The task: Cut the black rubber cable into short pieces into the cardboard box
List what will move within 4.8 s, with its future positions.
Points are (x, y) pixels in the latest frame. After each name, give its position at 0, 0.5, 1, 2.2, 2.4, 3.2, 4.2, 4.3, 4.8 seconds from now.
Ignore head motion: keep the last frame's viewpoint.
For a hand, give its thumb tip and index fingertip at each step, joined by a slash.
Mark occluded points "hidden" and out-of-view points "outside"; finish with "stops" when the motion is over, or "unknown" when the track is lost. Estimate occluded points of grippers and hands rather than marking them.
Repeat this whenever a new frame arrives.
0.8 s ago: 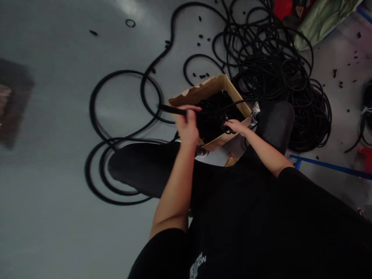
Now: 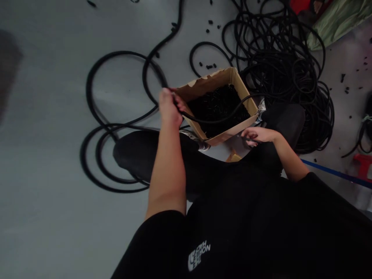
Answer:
long black rubber cable: (201, 121) (216, 151) (220, 152) (215, 146) (216, 148) (215, 148) (220, 148) stops
black-handled scissors: (243, 137) (240, 127) hidden (242, 124) (243, 124) (241, 123) stops
left hand: (162, 90)/(173, 92) (223, 118)/(218, 126) (230, 119)/(228, 127) (224, 125)/(222, 124) (225, 125)/(224, 123) (222, 114)/(218, 118) (233, 124)/(228, 124) (232, 123)/(227, 124) (229, 119)/(226, 122)
right hand: (248, 146)/(243, 139) (238, 136)/(237, 126) unknown

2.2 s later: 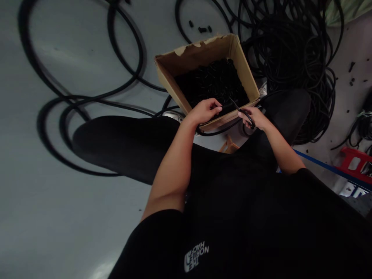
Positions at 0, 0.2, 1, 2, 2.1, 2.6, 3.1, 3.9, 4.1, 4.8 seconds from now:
long black rubber cable: (210, 134) (212, 136) (210, 137) (216, 137) (216, 136) (214, 135) (217, 134) (217, 134) (219, 136) (217, 131)
left hand: (222, 111)/(220, 110) (222, 111)/(222, 109) (220, 98)/(214, 102) (232, 111)/(226, 111) (231, 110)/(226, 110) (228, 105)/(224, 108) (227, 103)/(222, 105) (235, 109)/(230, 115) (235, 106)/(230, 108) (229, 102)/(223, 103)

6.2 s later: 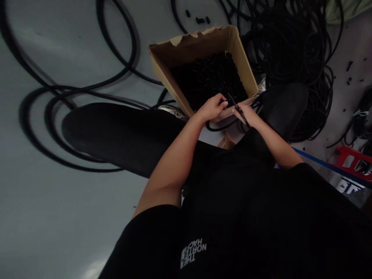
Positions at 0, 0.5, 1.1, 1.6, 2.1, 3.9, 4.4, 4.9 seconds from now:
long black rubber cable: (216, 129) (216, 130) (218, 124) (218, 127) (218, 129) (212, 135) (190, 132) (145, 127)
black-handled scissors: (238, 109) (238, 109) (237, 112) (237, 109) (237, 109) (260, 102) (236, 113) (238, 105)
left hand: (230, 104)/(225, 104) (226, 102)/(224, 102) (232, 106)/(223, 101) (237, 104)/(224, 100) (233, 101)/(226, 99) (173, 84)/(186, 101) unknown
right hand: (229, 111)/(237, 112) (228, 110)/(236, 112) (229, 115)/(230, 111) (226, 110)/(233, 110) (227, 110)/(235, 111) (250, 90)/(255, 91) (231, 117)/(231, 113) (230, 109)/(234, 106)

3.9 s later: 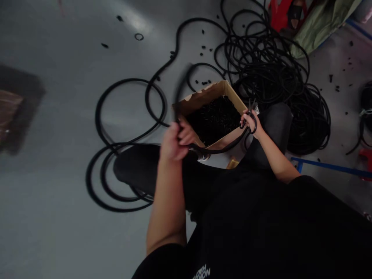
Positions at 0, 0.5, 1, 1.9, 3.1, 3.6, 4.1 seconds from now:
long black rubber cable: (209, 150) (189, 148) (158, 144) (210, 159) (206, 160) (209, 164) (209, 162)
black-handled scissors: (251, 120) (234, 134) (234, 127) (236, 128) hidden hidden (223, 137)
right hand: (239, 113)/(244, 113) (230, 138)/(230, 135) (228, 132)/(231, 128) (226, 130)/(230, 129) unknown

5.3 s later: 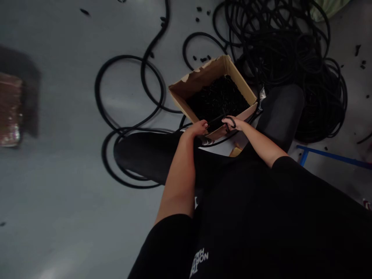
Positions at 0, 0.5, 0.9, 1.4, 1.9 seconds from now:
right hand: (221, 122)/(223, 122) (222, 120)/(224, 120) (222, 120)/(224, 120) (227, 121)/(226, 122) (225, 128)/(226, 127)

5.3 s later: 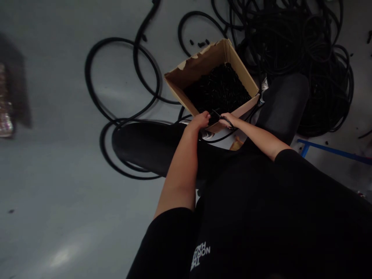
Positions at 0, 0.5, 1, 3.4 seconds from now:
long black rubber cable: (212, 141) (214, 133) (214, 133) (215, 139)
left hand: (208, 116)/(210, 118) (215, 122)/(217, 122) (212, 117)/(213, 117) (213, 112)/(215, 117)

